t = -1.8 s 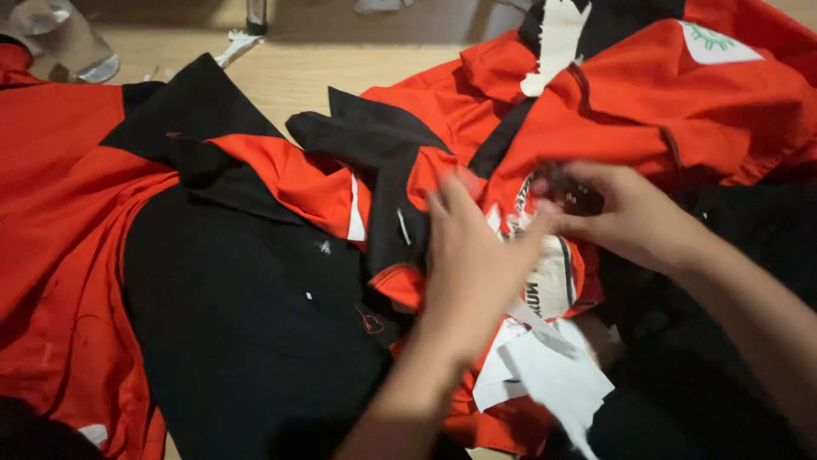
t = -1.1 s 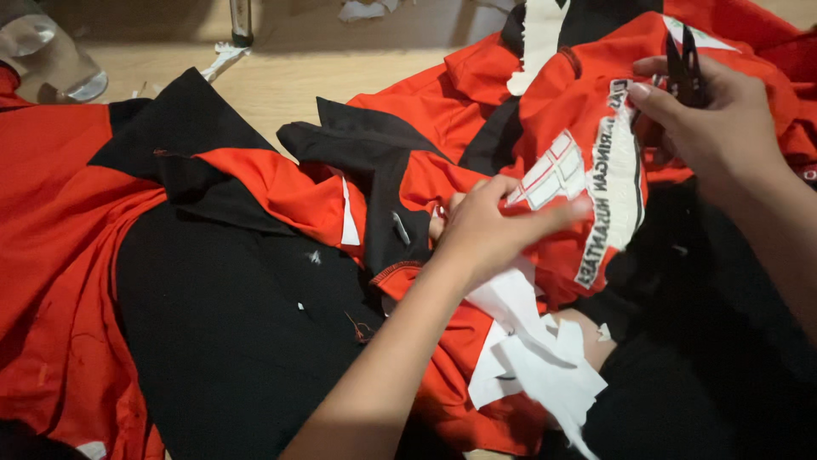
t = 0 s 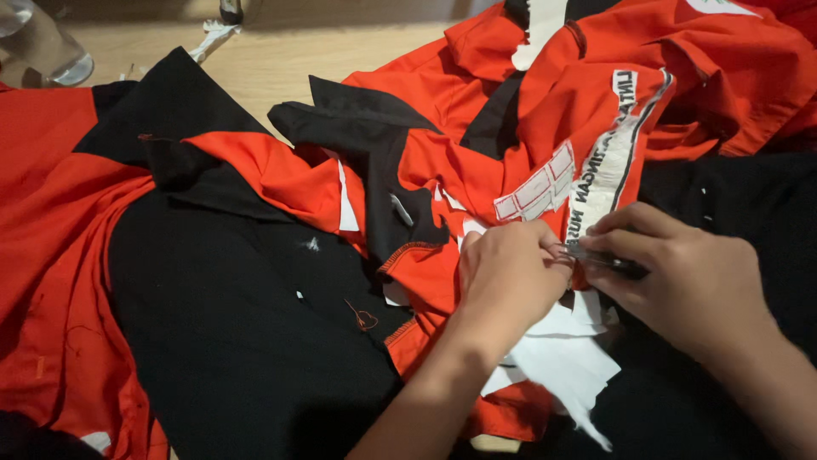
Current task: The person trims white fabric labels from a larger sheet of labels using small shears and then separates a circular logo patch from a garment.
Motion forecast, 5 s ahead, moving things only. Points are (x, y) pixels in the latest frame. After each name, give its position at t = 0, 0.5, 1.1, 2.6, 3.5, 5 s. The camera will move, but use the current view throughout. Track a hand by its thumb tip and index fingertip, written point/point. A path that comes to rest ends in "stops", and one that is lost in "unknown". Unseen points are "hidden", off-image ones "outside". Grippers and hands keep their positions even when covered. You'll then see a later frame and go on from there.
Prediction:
black thread snips: (605, 261) (618, 266) (680, 229) (761, 182) (691, 127) (690, 165)
red and black embroidered shirt: (549, 172) (546, 170) (547, 171) (550, 161) (577, 104) (594, 138)
left hand: (555, 263)/(562, 264) (558, 261)/(562, 259) (592, 259)/(573, 253) (549, 240)/(551, 230) (636, 160)/(628, 124) (568, 128)/(534, 160)
right hand: (592, 263)/(593, 245) (577, 265)/(579, 250) (625, 244)/(616, 229) (757, 153)/(738, 169) (640, 136)/(642, 154) (617, 175)/(639, 145)

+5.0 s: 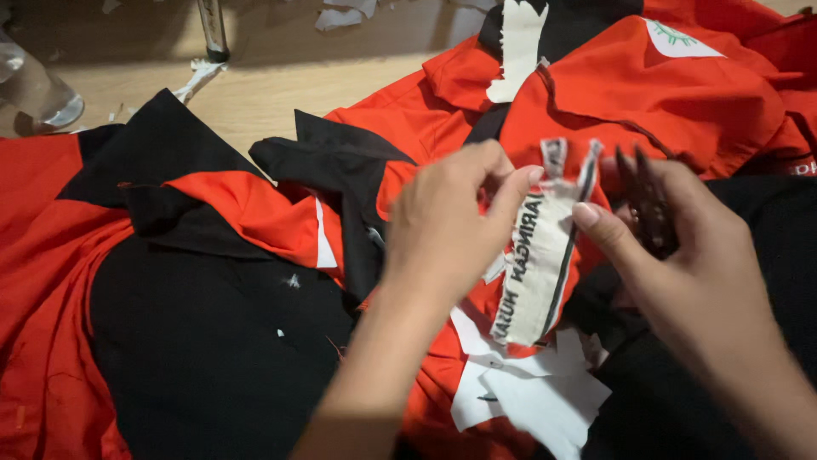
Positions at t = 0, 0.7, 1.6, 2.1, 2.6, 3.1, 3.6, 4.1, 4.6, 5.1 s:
black thread snips: (647, 204) (582, 201) (706, 136) (621, 156) (610, 282) (562, 206) (768, 133) (735, 147) (650, 179) (665, 185)
red and black embroidered shirt: (555, 179) (541, 185) (527, 193) (497, 198) (541, 205) (485, 196) (525, 214) (539, 230) (505, 217) (509, 210)
left hand: (529, 171)/(499, 201) (507, 133)/(497, 193) (552, 193)/(487, 114) (370, 279)/(363, 284) (513, 194)/(529, 161) (504, 244)/(518, 227) (644, 191)/(557, 176) (604, 118)/(587, 143) (460, 74)/(478, 130) (477, 66)/(466, 126)
right hand: (579, 215)/(600, 184) (538, 202)/(548, 156) (622, 117)/(654, 80) (580, 182)/(588, 148) (570, 287)/(567, 307) (521, 219)/(564, 255) (668, 154)/(687, 158) (658, 174)/(657, 170) (604, 175)/(614, 199) (622, 182)/(618, 189)

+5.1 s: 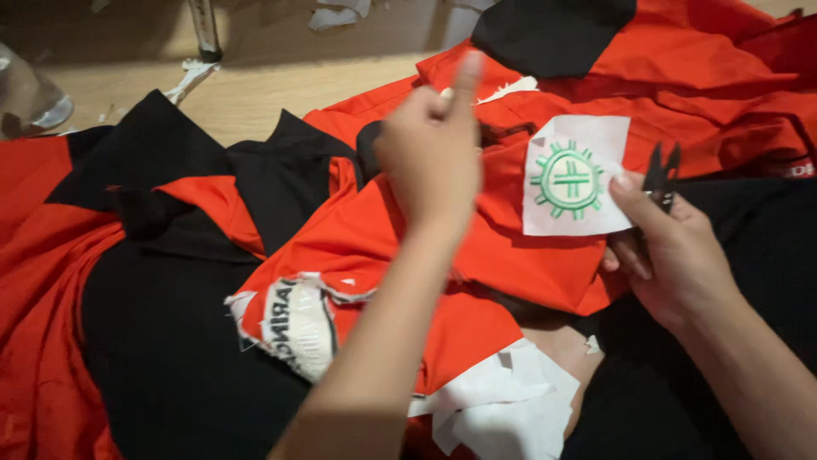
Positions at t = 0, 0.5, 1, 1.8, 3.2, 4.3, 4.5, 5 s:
black thread snips: (660, 185) (665, 188) (660, 186) (640, 177) (625, 223) (619, 221) (632, 201) (699, 190)
red and black embroidered shirt: (504, 211) (479, 218) (456, 221) (455, 216) (447, 208) (438, 205) (438, 207) (430, 207)
left hand: (471, 66)/(460, 127) (593, 201)/(593, 219) (557, 190)/(543, 235) (486, 185)/(486, 188) (549, 217)/(501, 178) (546, 209)/(494, 166) (550, 214)/(499, 170) (524, 222)/(481, 174)
right hand: (617, 183)/(613, 189) (600, 202)/(622, 180) (583, 203)/(609, 182) (571, 203)/(594, 205) (608, 235)/(599, 185) (599, 211)/(607, 181) (623, 207)/(628, 175) (648, 185)/(623, 197)

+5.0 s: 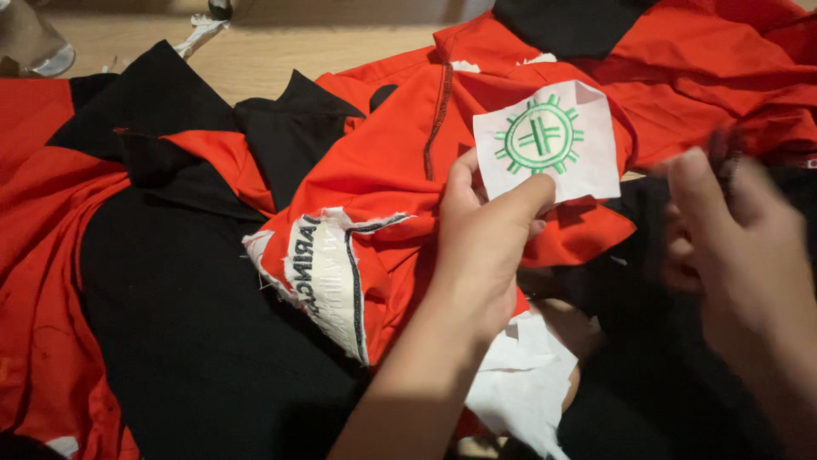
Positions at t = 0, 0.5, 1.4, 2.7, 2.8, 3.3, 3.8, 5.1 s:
black thread snips: (725, 166) (667, 167) (722, 179) (756, 125) (773, 79) (681, 169) (726, 151) (684, 179)
red and black embroidered shirt: (447, 172) (449, 169) (452, 178) (455, 179) (453, 180) (455, 178) (475, 180) (472, 175)
left hand: (546, 188)/(500, 143) (581, 185)/(580, 199) (623, 192)/(626, 166) (567, 206)/(565, 205) (590, 209)/(572, 212) (589, 200)/(593, 167) (668, 92)/(658, 103) (664, 113)/(642, 135)
right hand: (673, 159)/(644, 173) (614, 168)/(617, 199) (683, 157)/(662, 188) (713, 69)/(707, 70) (681, 88)/(682, 66) (620, 179)/(620, 165) (727, 156)/(705, 126) (684, 193)/(666, 165)

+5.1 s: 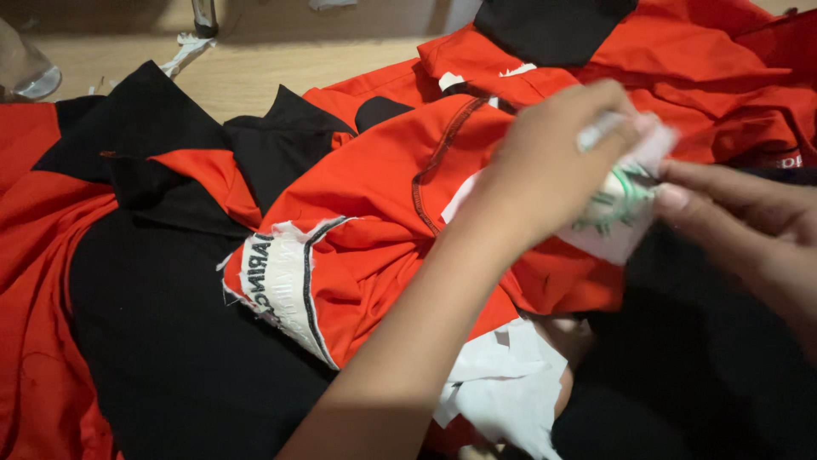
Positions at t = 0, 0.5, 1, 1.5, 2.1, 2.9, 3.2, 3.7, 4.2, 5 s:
black thread snips: (664, 183) (724, 145) (740, 144) (704, 144) (691, 178) (738, 82) (702, 141) (718, 142) (656, 151) (639, 176)
red and black embroidered shirt: (460, 185) (450, 181) (459, 183) (451, 184) (481, 191) (447, 185) (445, 182) (443, 188) (443, 187) (437, 182)
left hand: (640, 122)/(621, 143) (648, 117)/(607, 160) (604, 95)/(598, 148) (616, 71)/(576, 120) (419, 36)/(433, 42) (665, 146)/(637, 154) (639, 192)/(595, 201) (627, 158)/(618, 151) (629, 158)/(619, 171) (632, 199)/(614, 206)
right hand: (664, 197)/(647, 170) (611, 158)/(633, 167) (615, 146)/(637, 158) (630, 153)/(630, 146) (643, 179)/(640, 211) (666, 121)/(660, 117) (628, 152)/(634, 155) (697, 105)/(654, 113) (658, 149)/(653, 191) (646, 182)/(614, 189)

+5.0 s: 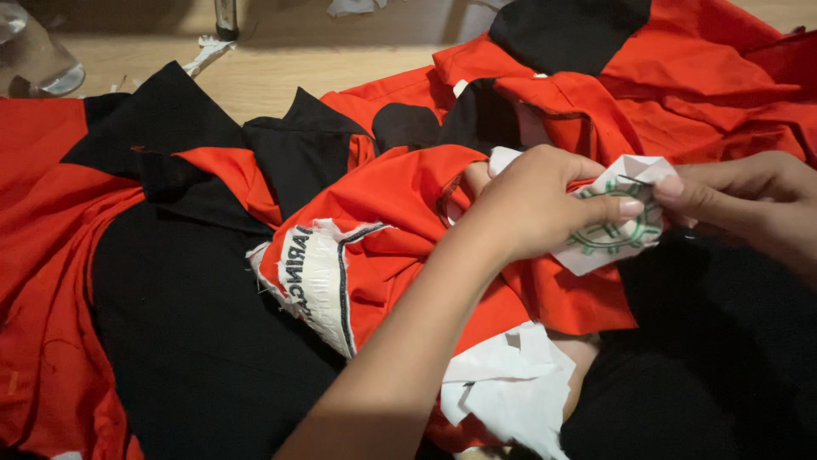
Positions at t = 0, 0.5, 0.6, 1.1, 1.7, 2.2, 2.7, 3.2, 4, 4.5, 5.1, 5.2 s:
black thread snips: (651, 185) (635, 199) (634, 202) (694, 154) (700, 116) (689, 150) (661, 144) (661, 144) (655, 155) stops
left hand: (646, 207)/(626, 213) (644, 233)/(575, 237) (648, 235)/(570, 233) (637, 167)/(625, 150) (606, 137)/(595, 183) (564, 147)/(554, 149) (577, 145)/(570, 144) (583, 148)/(588, 148) (553, 148)/(589, 181) (569, 136)/(598, 182) (560, 129)/(583, 175) (556, 127)/(580, 170)
right hand: (658, 191)/(625, 197) (641, 210)/(613, 218) (640, 211)/(613, 217) (657, 178)/(648, 163) (629, 129)/(637, 130) (676, 167)/(674, 118) (657, 159)/(658, 100) (665, 163)/(666, 102) (660, 179)/(647, 125) (659, 184)/(647, 122) (660, 182)/(659, 126) (654, 181)/(655, 127)

